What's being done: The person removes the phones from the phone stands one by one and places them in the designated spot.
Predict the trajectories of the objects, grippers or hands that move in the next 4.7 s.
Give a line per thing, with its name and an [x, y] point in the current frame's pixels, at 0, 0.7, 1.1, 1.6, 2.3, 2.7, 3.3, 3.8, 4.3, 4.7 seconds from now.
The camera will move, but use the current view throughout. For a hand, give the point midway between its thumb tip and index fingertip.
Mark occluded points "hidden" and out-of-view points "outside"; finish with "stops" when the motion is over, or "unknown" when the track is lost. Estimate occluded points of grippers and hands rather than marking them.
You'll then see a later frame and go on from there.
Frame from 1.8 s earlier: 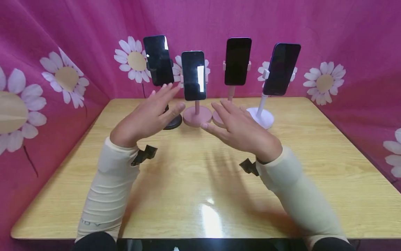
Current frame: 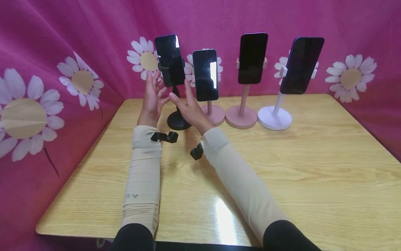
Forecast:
black phone stand: [176, 93] [179, 92] [177, 98] [175, 102] [171, 118] [179, 129] [201, 143] [217, 146] [219, 149] [220, 149]
dark blue-edged smartphone: [170, 61] [170, 61] [170, 62] [170, 64] [174, 74] [182, 83] [210, 95] [224, 99] stops
left hand: [161, 73] [162, 75] [161, 73] [157, 73] [165, 75] [178, 90] [206, 104] [216, 111] [212, 110] [211, 110]
right hand: [183, 86] [184, 86] [184, 86] [186, 85] [198, 85] [206, 91] [225, 104] [240, 107] [240, 107] [234, 100]

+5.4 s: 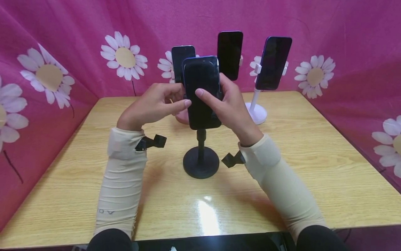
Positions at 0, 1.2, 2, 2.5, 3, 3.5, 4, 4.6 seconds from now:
dark blue-edged smartphone: [202, 93] [204, 93] [206, 94] [202, 95] [199, 97] [221, 85] [256, 87] [274, 122]
right hand: [202, 85] [206, 85] [209, 85] [205, 88] [203, 90] [224, 78] [258, 79] [272, 115]

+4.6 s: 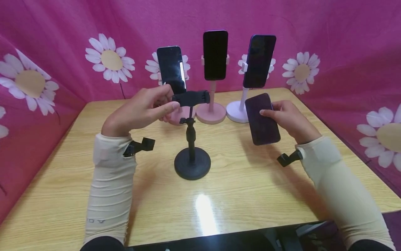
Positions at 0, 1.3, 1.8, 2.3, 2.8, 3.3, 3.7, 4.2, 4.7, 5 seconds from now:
black phone stand: [190, 134] [191, 134] [189, 134] [189, 133] [175, 130] [142, 119] [134, 111] [133, 99] [133, 95] [133, 95]
dark blue-edged smartphone: [263, 119] [262, 140] stops
left hand: [178, 109] [178, 108] [178, 108] [180, 107] [166, 103] [133, 92] [123, 85] [122, 75] [123, 71] [122, 72]
right hand: [260, 112] [262, 135] [262, 138] [263, 139] [262, 135] stops

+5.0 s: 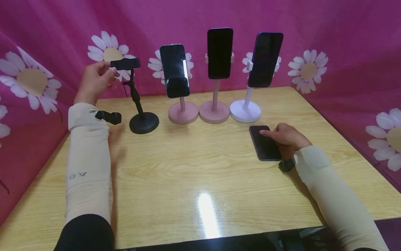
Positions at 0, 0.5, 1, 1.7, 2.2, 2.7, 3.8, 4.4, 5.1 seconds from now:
black phone stand: [135, 96] [119, 87] stops
short pink phone stand: [182, 103] [182, 103] [182, 103] [182, 103] [175, 104] [174, 105] [179, 122] [180, 134] [182, 139]
light-edged black smartphone: [175, 71] [175, 71] [175, 71] [175, 71] [174, 71] [174, 72] [180, 87] [182, 96] [183, 101]
left hand: [124, 70] [118, 66] [151, 69] [163, 73] [164, 72] [164, 71] [173, 90] [174, 100] [174, 104]
right hand: [266, 134] [253, 116] [210, 89] [195, 74] [193, 77] [194, 77] [196, 89] [199, 101] [199, 104]

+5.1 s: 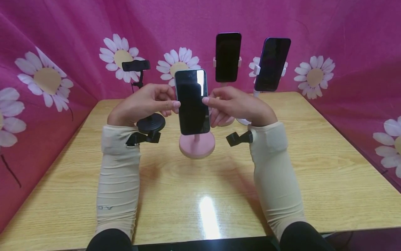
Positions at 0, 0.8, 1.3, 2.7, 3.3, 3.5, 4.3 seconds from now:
light-edged black smartphone: [192, 102] [189, 101] [189, 100] [192, 102] [199, 101] [200, 100] [194, 105]
left hand: [182, 106] [183, 109] [183, 111] [181, 111] [181, 112] [185, 112] [189, 110]
right hand: [207, 106] [185, 81] [185, 82] [185, 83] [191, 80] [194, 81] [187, 86]

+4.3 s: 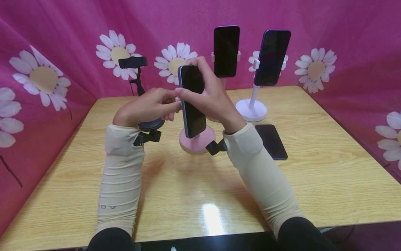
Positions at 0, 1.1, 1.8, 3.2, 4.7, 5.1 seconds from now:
short pink phone stand: [197, 138] [196, 122] [195, 122] [195, 122] [194, 119] [194, 115]
light-edged black smartphone: [192, 102] [235, 113] [246, 134] [247, 142] stops
left hand: [187, 107] [187, 108] [186, 109] [187, 108] [182, 104] [179, 99]
right hand: [185, 82] [227, 96] [239, 118] [239, 130] stops

